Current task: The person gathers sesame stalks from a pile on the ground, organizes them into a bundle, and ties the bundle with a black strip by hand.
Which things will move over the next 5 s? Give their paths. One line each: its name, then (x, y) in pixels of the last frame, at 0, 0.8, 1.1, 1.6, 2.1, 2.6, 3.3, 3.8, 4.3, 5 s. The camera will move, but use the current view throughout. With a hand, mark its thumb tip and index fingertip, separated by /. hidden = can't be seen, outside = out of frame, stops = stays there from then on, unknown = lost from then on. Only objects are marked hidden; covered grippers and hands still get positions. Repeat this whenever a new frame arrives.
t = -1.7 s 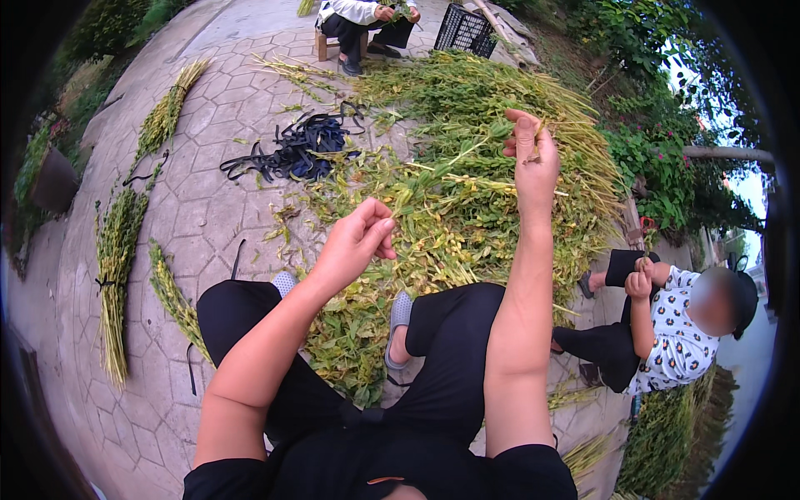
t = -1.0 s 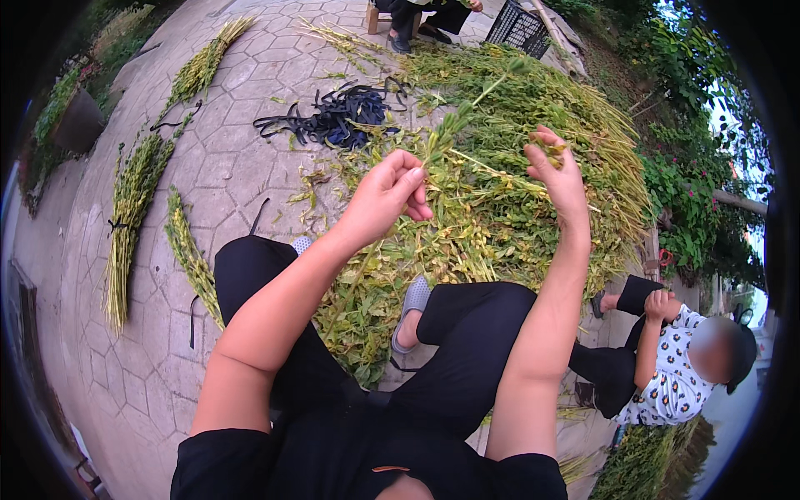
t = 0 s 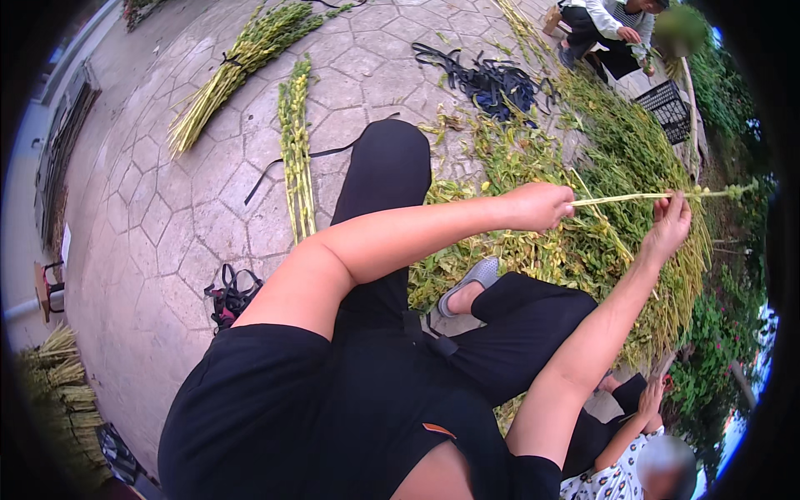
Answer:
slender sesame stalk with green tip: (600, 200) (280, 173) (292, 185) (292, 194) hidden hidden hidden hidden hidden hidden
thick sesame stalk with green pods: hidden hidden hidden hidden hidden hidden (546, 273) (632, 228) (604, 109) (630, 151)
left hand: (569, 210)/(564, 217) (277, 195)/(283, 193) (300, 235)/(306, 234) (291, 245)/(290, 241) (294, 265)/(302, 272) (319, 118)/(320, 112) (579, 172)/(578, 171) (590, 203)/(589, 204) (614, 138)/(617, 134) (593, 162)/(590, 172)
right hand: (680, 193)/(676, 188) (630, 199)/(624, 193) (618, 194)/(611, 190) (628, 199)/(620, 192) (606, 331)/(604, 324) (518, 349)/(524, 348) (530, 339)/(529, 331) (564, 329)/(562, 318) (566, 271)/(581, 254) (711, 173)/(681, 133)

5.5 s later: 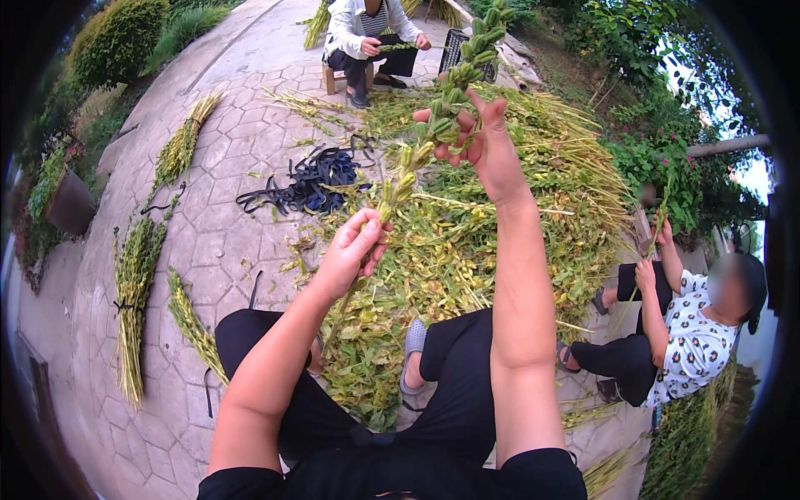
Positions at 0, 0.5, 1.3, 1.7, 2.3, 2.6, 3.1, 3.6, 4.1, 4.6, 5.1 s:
thick sesame stalk with green pods: (405, 179) (408, 181) (398, 171) (420, 174) (432, 193) (448, 207) (447, 211) (449, 208) (451, 203) stops
left hand: (377, 219)/(386, 229) (378, 220)/(387, 231) (372, 213)/(387, 229) (380, 222)/(392, 239) (389, 240)/(399, 259) (392, 248)/(400, 267) unknown
right hand: (502, 100)/(446, 90) (465, 134)/(472, 130) (430, 146)/(419, 144) (508, 108)/(491, 106) (582, 117)/(572, 117) (569, 104)/(554, 95) (559, 129)/(560, 115) (592, 130)/(585, 123) (546, 116)/(550, 115) (556, 123)/(551, 123) (548, 119)/(556, 121)

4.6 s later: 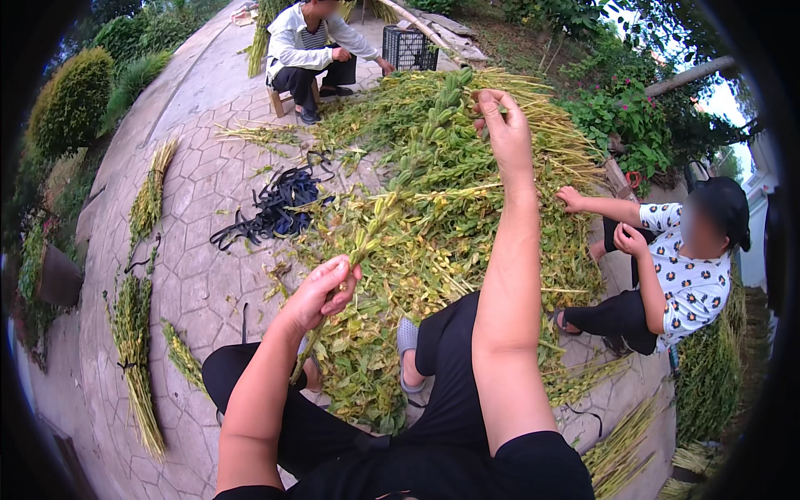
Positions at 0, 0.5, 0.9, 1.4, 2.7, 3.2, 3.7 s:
thick sesame stalk with green pods: (388, 206) (388, 205) (392, 206) (392, 203) (252, 204) (209, 260) (199, 405)
left hand: (345, 259)/(359, 277) (347, 258)/(361, 275) (348, 257)/(361, 275) (349, 257)/(363, 272) (226, 199)/(232, 190) (247, 330)/(263, 317) (238, 442)/(245, 439)
right hand: (479, 95)/(476, 97) (467, 94)/(477, 94) (520, 98)/(524, 99) (476, 84)/(472, 81) (262, 230)/(264, 227) (146, 117)/(153, 116) (321, 223)/(315, 211)

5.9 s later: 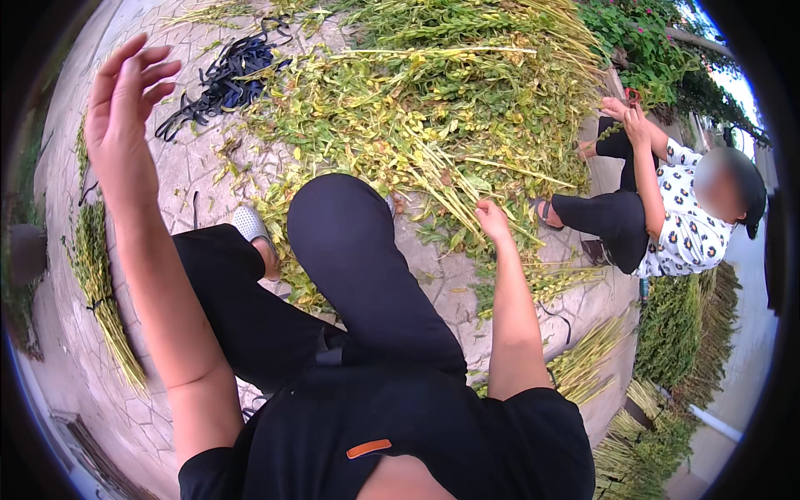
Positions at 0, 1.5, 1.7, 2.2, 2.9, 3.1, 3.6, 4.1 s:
sesame stalk with yellow pods: hidden (443, 79) (417, 106) (311, 30) (92, 73) (90, 251) (213, 323) (203, 313)
left hand: (128, 64)/(145, 39) (348, 79)/(357, 83) (357, 75)/(364, 83) (243, 23)/(273, 13) (116, 176)/(100, 142) (107, 302)/(91, 285) (248, 341)/(238, 335) (258, 344)/(254, 349)
right hand: (476, 209)/(479, 204) (549, 177)/(548, 175) (565, 187)/(564, 184) (548, 178)/(547, 170) (258, 164)/(249, 134) (335, 161)/(321, 146) (377, 175)/(365, 164) (482, 154)/(467, 139)

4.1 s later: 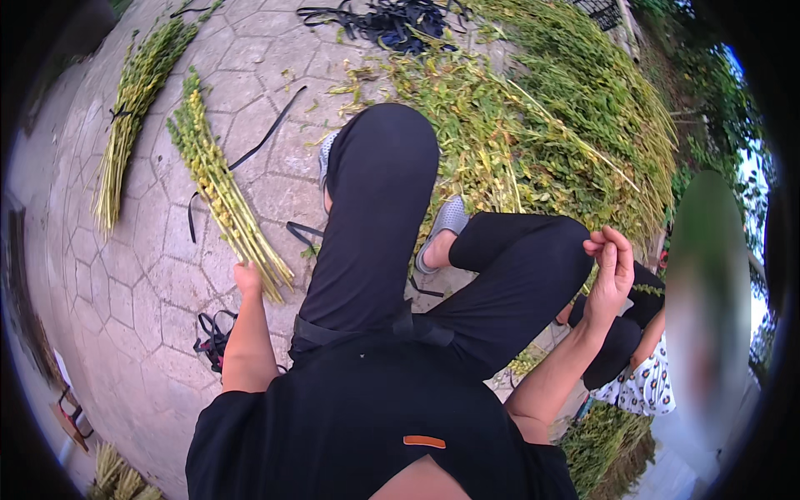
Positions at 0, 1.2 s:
left hand: (252, 261)/(243, 263) (569, 56)/(570, 54)
right hand: (610, 245)/(605, 229) (543, 240)/(539, 236)

